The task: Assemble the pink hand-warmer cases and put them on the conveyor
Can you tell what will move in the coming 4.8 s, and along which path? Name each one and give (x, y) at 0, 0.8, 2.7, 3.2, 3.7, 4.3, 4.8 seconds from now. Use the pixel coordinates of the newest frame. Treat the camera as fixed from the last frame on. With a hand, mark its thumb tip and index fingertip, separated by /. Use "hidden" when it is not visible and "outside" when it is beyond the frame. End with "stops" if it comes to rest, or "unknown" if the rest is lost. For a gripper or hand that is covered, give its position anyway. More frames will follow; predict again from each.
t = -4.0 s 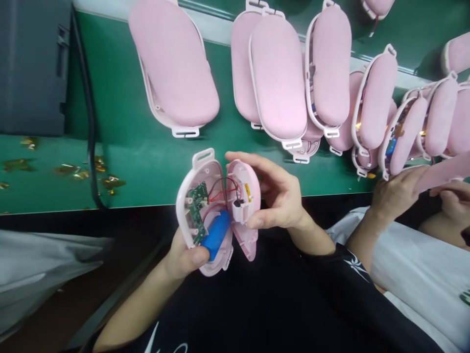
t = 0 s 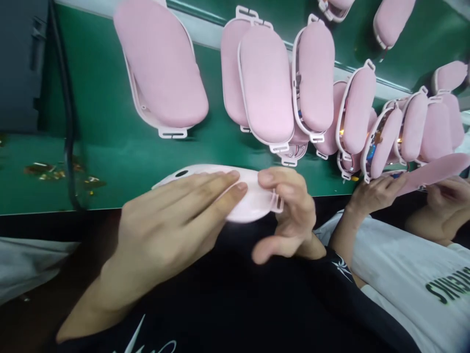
pink hand-warmer case: (224, 191) (226, 185) (121, 257) (161, 211) (160, 209) (183, 194) outside
left hand: (225, 198)/(246, 181) (227, 193)/(228, 183) (139, 248)/(68, 229) (164, 223)/(161, 214) (159, 202)/(146, 191) (174, 199)/(176, 189) unknown
right hand: (233, 228)/(235, 191) (246, 195)/(248, 176) (190, 234)/(178, 223) (172, 223)/(172, 203) (177, 212)/(175, 191) (206, 205)/(201, 178) outside

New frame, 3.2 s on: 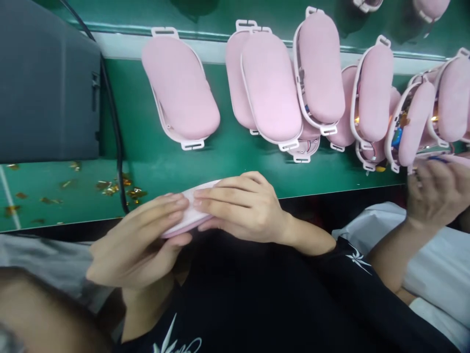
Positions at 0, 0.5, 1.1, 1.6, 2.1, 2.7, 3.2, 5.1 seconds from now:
pink hand-warmer case: (184, 211) (186, 207) (204, 192) hidden hidden outside stops
pink hand-warmer case: hidden hidden outside outside outside outside (176, 193) (208, 218)
left hand: (189, 222)/(185, 214) (183, 203)/(172, 195) (195, 201)/(196, 191) unknown
right hand: (194, 222)/(192, 204) (198, 211)/(195, 193) (222, 204)/(216, 180) unknown

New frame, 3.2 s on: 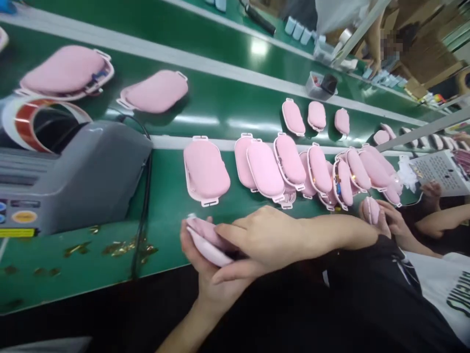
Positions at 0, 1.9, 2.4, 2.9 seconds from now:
pink hand-warmer case: (210, 242) (224, 265) (225, 267) (229, 264)
right hand: (212, 281)/(214, 242) (221, 249)/(212, 252) (219, 252)/(215, 255) (246, 233)/(237, 233)

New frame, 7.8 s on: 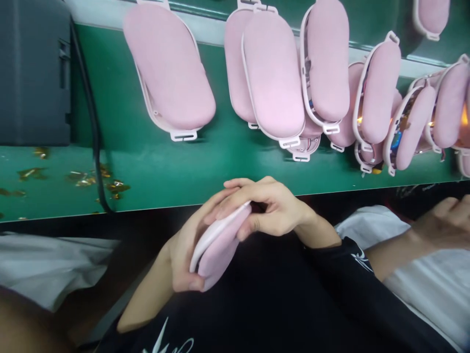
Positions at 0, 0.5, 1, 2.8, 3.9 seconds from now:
pink hand-warmer case: (219, 245) (209, 201) (211, 229) (198, 261) (220, 210)
right hand: (228, 240)/(215, 224) (268, 190)/(262, 156) (237, 235)/(252, 190) (253, 223)/(262, 174) (255, 231)/(232, 189)

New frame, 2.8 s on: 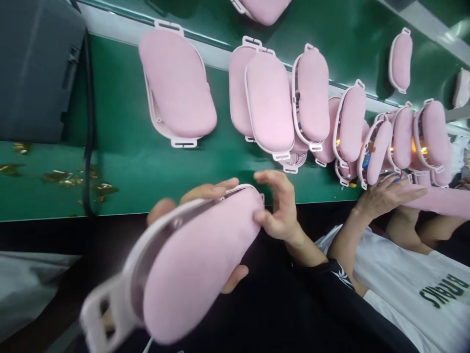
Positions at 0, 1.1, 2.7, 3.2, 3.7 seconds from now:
pink hand-warmer case: (195, 260) (215, 214) (184, 234) (212, 187) (213, 192)
left hand: (243, 264)/(202, 198) (232, 238)/(228, 194) unknown
right hand: (246, 226)/(256, 182) (247, 234)/(228, 195) (239, 224)/(230, 198) (233, 193)/(227, 180) (239, 211)/(236, 185)

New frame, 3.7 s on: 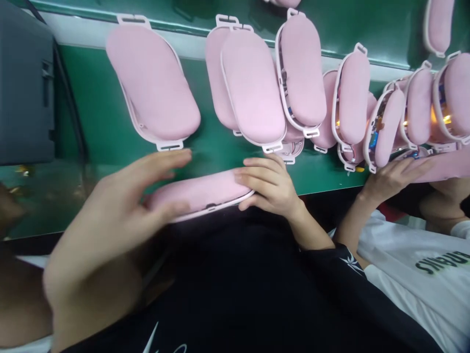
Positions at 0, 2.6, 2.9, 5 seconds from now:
pink hand-warmer case: (202, 194) (188, 190) (192, 199) hidden
pink hand-warmer case: hidden hidden outside (210, 225)
right hand: (233, 210)/(227, 184) (229, 202)/(218, 197) (252, 201)/(234, 200) (211, 193)/(214, 181)

